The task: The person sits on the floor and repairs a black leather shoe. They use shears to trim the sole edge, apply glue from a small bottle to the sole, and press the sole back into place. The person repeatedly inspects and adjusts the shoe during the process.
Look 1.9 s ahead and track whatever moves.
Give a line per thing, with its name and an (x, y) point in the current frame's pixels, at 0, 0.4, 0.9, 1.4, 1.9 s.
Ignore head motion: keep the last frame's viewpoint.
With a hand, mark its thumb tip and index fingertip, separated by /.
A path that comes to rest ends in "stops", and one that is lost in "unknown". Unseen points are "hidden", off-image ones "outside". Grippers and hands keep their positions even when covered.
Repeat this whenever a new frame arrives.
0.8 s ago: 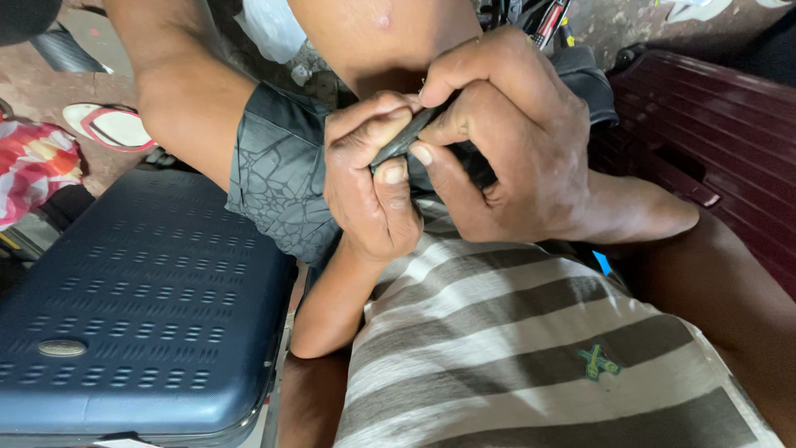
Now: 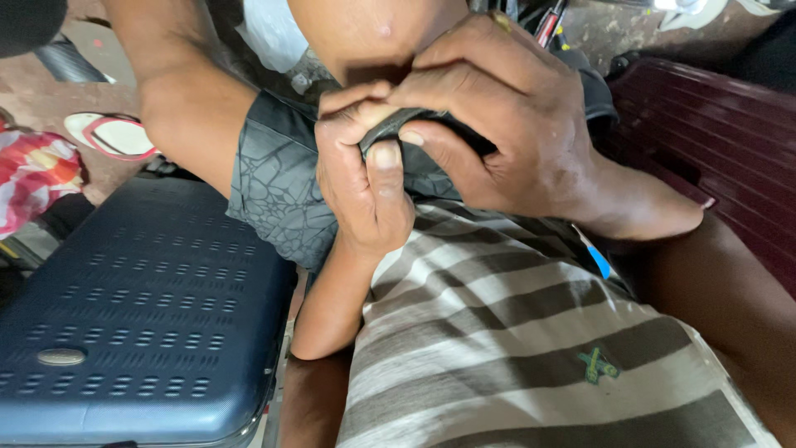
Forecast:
black leather shoe: (435, 131) (429, 129) (367, 207) (266, 97) (359, 70)
left hand: (383, 140)/(383, 103) (358, 137)/(372, 117) (229, 158)/(265, 130) (270, 252)/(273, 240) (385, 190)/(375, 155)
right hand: (416, 121)/(417, 98) (406, 147)/(411, 93) (388, 137)/(341, 65) (302, 7)/(210, 54) (420, 7)/outside

